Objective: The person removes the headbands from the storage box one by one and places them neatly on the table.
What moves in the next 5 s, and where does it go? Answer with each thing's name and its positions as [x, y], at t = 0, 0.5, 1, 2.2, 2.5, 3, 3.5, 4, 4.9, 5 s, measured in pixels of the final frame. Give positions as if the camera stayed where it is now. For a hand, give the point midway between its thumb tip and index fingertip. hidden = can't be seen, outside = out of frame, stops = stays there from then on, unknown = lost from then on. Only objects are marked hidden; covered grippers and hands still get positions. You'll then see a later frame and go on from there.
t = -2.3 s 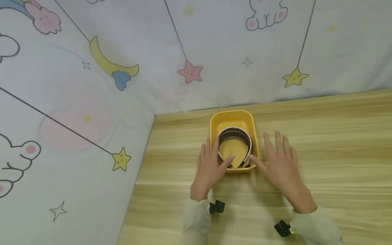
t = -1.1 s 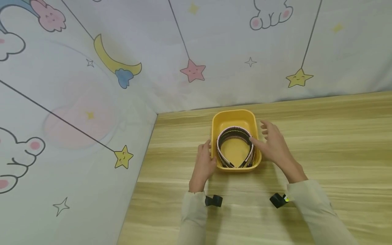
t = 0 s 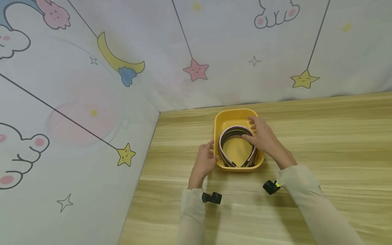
pink headband with black tips: [237, 126] [237, 126] [236, 126] [240, 119] [245, 116] [253, 114] [266, 111] [277, 108] [284, 111] [284, 112]
right hand: [242, 126] [239, 129] [241, 129] [247, 123] [252, 120] [260, 118] [273, 115] [284, 114] [290, 117] [289, 118]

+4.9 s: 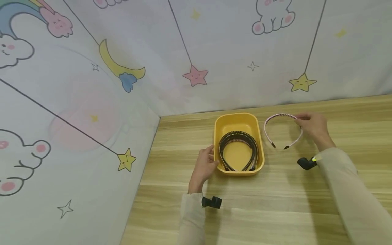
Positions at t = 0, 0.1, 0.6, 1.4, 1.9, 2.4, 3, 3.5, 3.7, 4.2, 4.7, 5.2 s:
pink headband with black tips: [282, 114] [283, 115] [281, 119] [278, 117] [276, 117] stops
right hand: [289, 120] [289, 120] [285, 123] [283, 122] [283, 122] [285, 115] [269, 113] [252, 119] [247, 122] [239, 128] [236, 131] [239, 132]

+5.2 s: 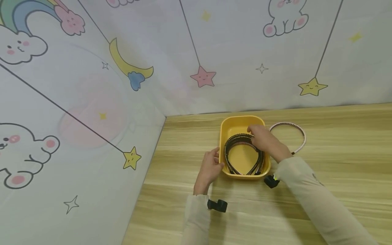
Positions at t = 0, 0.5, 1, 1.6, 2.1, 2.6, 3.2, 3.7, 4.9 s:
dark olive toothed headband: [243, 134] [243, 134] [242, 133] [244, 129] [247, 125] [254, 122] [267, 118] [281, 113] [314, 118]
right hand: [245, 135] [244, 135] [243, 134] [245, 131] [251, 127] [258, 124] [271, 120] [284, 116] [318, 120]

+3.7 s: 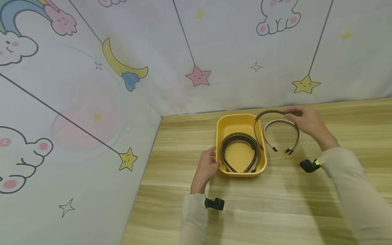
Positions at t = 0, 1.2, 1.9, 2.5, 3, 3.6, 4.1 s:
dark olive toothed headband: [276, 111] [308, 115] [318, 118] [324, 119] stops
right hand: [279, 113] [311, 117] [322, 119] [329, 121] stops

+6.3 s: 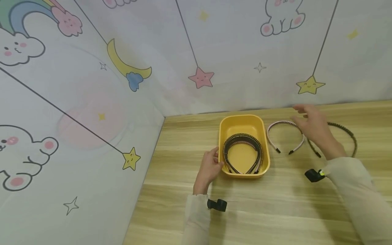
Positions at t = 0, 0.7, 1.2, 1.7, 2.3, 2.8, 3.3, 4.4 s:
dark brown toothed headband: [242, 134] [242, 134] [242, 134] [242, 134] [242, 134] [242, 134] [242, 131] [251, 120]
right hand: [287, 112] [257, 122] [245, 130] [241, 134] [241, 135] [240, 135] [240, 133] [254, 122]

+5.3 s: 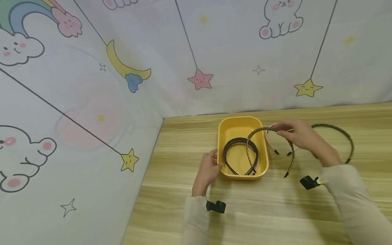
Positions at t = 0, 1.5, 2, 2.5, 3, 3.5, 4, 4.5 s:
dark brown toothed headband: [269, 129] [290, 150] [289, 156] stops
right hand: [270, 130] [291, 151] [289, 157] [289, 158] [288, 159] [289, 152] [271, 133] [250, 131]

